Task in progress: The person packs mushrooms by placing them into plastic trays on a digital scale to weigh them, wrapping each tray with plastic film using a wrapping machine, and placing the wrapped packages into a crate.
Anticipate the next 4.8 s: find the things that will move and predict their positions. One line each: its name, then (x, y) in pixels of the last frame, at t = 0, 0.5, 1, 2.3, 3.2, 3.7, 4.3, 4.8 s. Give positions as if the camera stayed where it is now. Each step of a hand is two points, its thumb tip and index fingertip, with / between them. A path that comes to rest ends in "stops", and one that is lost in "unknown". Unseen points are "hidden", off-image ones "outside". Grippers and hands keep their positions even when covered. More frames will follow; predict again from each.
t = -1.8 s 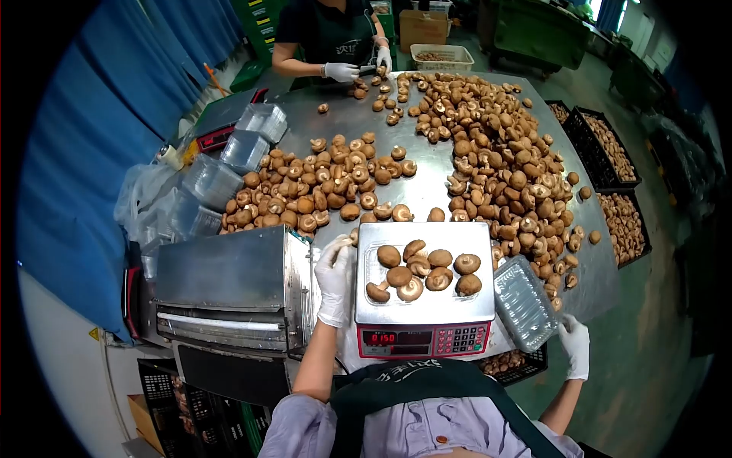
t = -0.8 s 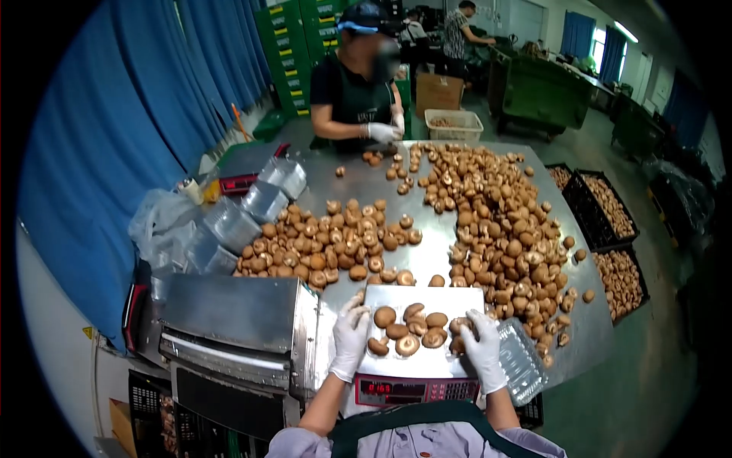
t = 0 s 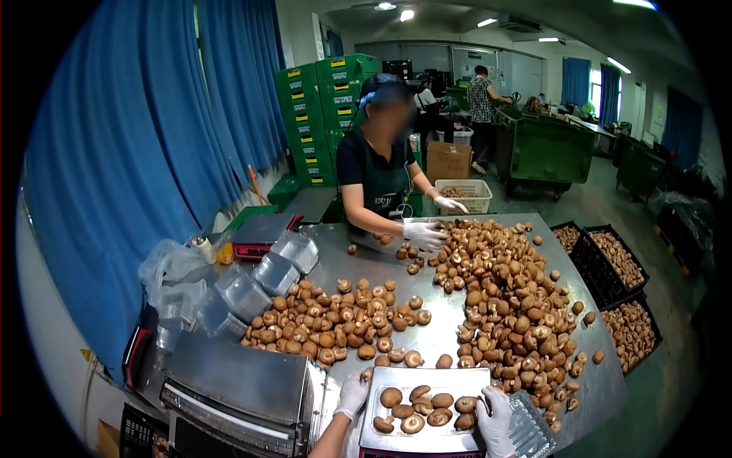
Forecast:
clear plastic tray of mushrooms: (426, 410) (427, 411) (427, 411) (312, 389) (220, 378) (221, 379) (227, 379) (229, 378)
left hand: (367, 379)/(362, 370) (363, 386)/(355, 374) (361, 409)/(357, 394) (262, 378)/(268, 371) (193, 383)/(199, 371) (192, 376)/(201, 370) (220, 391)/(224, 366) (218, 393)/(224, 368)
right hand: (479, 404)/(484, 393) (504, 401)/(508, 390) (497, 406)/(502, 396) (372, 402)/(380, 404) (253, 388)/(264, 384) (247, 402)/(249, 392) (241, 403)/(238, 392) (248, 386)/(254, 379)

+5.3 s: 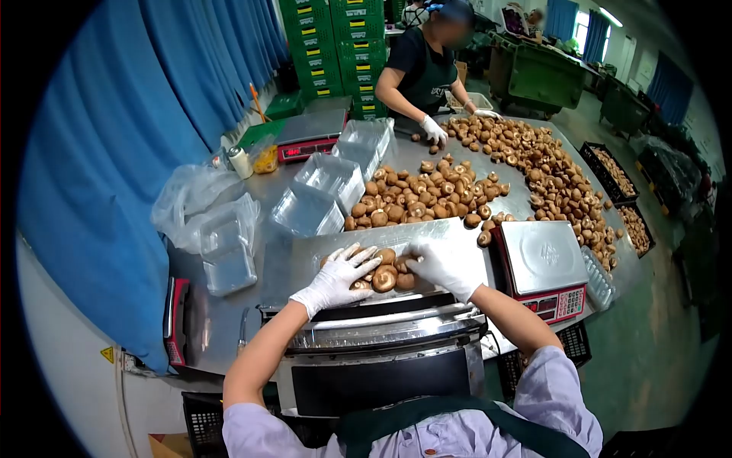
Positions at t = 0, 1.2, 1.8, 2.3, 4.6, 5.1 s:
clear plastic tray of mushrooms: (377, 270) (376, 272) (370, 274) (370, 274) hidden (407, 406)
sheet of clear plastic film: hidden (379, 322) (381, 325) (368, 199) hidden (408, 401)
left hand: (369, 293)/(378, 257) (348, 280)/(353, 250) (303, 341)/(301, 337) (243, 264)/(239, 225) unknown
right hand: (410, 260)/(409, 253) (430, 263)/(427, 247) (466, 323)/(456, 319) (478, 195)/(474, 185) unknown

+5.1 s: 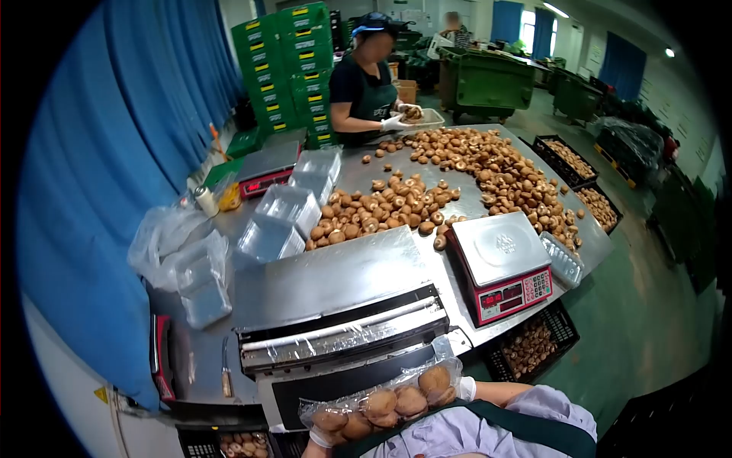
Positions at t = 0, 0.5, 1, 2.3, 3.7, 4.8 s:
clear plastic tray of mushrooms: (383, 404) (383, 414) (351, 425) outside hidden hidden
clear plastic tray: (562, 260) (562, 260) hidden hidden (556, 259) (493, 264)
sheet of clear plastic film: (383, 400) (382, 411) (348, 424) outside hidden hidden
left hand: (346, 414)/(349, 415) (348, 396)/(357, 397) (311, 435)/(311, 438) outside (467, 277)/(466, 273) (398, 232)/(404, 243)
right hand: (393, 390)/(385, 389) (368, 390)/(346, 406) (363, 425)/(356, 425) (345, 422)/(340, 419) (567, 250)/(566, 250) (469, 172)/(461, 184)

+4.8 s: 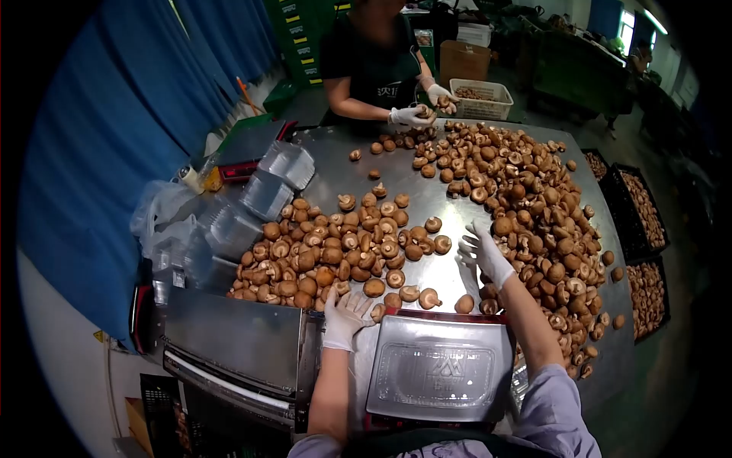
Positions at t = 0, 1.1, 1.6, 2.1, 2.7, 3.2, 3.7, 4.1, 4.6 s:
handful of brown mushrooms: (389, 246) (369, 258) (421, 283) (431, 376) (440, 383) (444, 389) stops
brown mushroom with pale stem: hidden hidden hidden (405, 352) (389, 366) (392, 361) (352, 339) (337, 355) (337, 355)
left hand: (330, 288)/(350, 292) (329, 257)/(355, 252) (387, 274)/(388, 256) (443, 388)/(441, 360) (424, 388)/(421, 369) (385, 368)/(388, 357) (356, 340)/(345, 332) (358, 385)/(350, 367) (355, 418)/(355, 406)
right hand: (474, 220)/(465, 228) (385, 237)/(375, 224) (446, 265)/(440, 239) (454, 377)/(456, 356) (478, 382)/(484, 367) (479, 382)/(486, 366) (504, 376)/(513, 360) (487, 398)/(501, 372) (468, 413)/(479, 390)

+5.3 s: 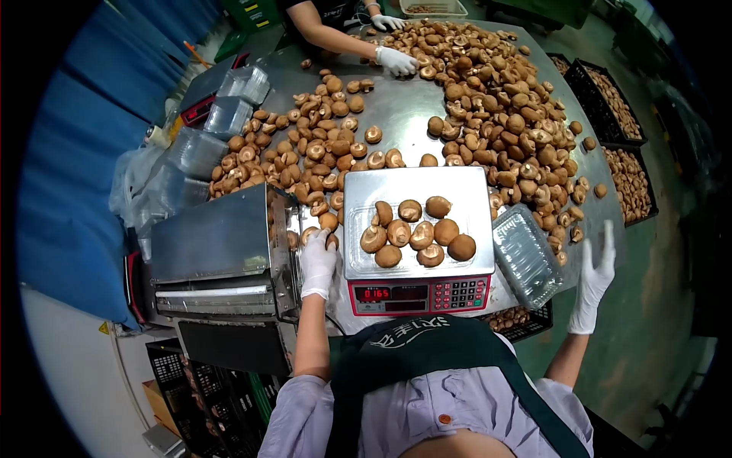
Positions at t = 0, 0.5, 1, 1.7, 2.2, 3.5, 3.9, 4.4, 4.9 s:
clear plastic tray: (416, 235) (416, 235) (416, 235) (416, 235) (416, 235) (416, 235) (416, 234) (401, 231) (220, 245)
handful of brown mushrooms: (416, 234) (416, 234) (416, 234) (416, 234) (416, 234) (416, 234) (414, 234) (397, 232) (213, 246)
round brown mushroom: (331, 242) (328, 242) (324, 228) (415, 198) (408, 211) (408, 211) (408, 210) (388, 205) (205, 228)
left hand: (331, 244)/(325, 231) (323, 253)/(312, 239) (330, 232)/(314, 219) (421, 215)/(415, 181) (393, 200)/(388, 180) (343, 230)/(330, 213) (345, 246)/(337, 232) (327, 243)/(319, 231) (186, 258)/(189, 250)
right hand: (583, 244)/(604, 224) (556, 201)/(566, 181) (513, 227)/(515, 211) (461, 201)/(460, 189) (481, 204)/(478, 190) (486, 226)/(486, 213) (479, 231)/(479, 227) (462, 229)/(465, 234) (246, 238)/(261, 235)

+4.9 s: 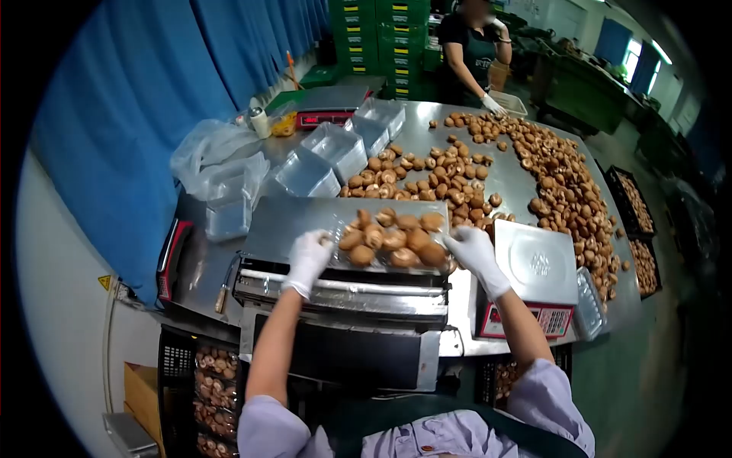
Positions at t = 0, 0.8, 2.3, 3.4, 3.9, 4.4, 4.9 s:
clear plastic tray: (392, 240) (344, 239) (344, 239) (349, 379) (364, 383) (317, 395) (267, 384)
handful of brown mushrooms: (392, 238) (344, 238) (344, 238) (348, 382) (367, 388) (319, 398) (267, 385)
round brown mushroom: (387, 218) (341, 219) (341, 219) hidden hidden hidden hidden
sheet of clear plastic film: (343, 293) (334, 287) (345, 235) (353, 374) (373, 376) (330, 388) (276, 381)
left hand: (331, 242)/(331, 236) (270, 285)/(277, 283) (281, 219)/(287, 225) (304, 380)/(305, 381) (336, 381)/(333, 376) (274, 375)/(278, 376) (221, 383)/(229, 387)
right hand: (446, 238)/(451, 241) (408, 299)/(397, 290) (406, 228)/(412, 231) (397, 387)/(401, 384) (372, 341)/(366, 341) (299, 366)/(299, 377) (317, 354)/(313, 362)

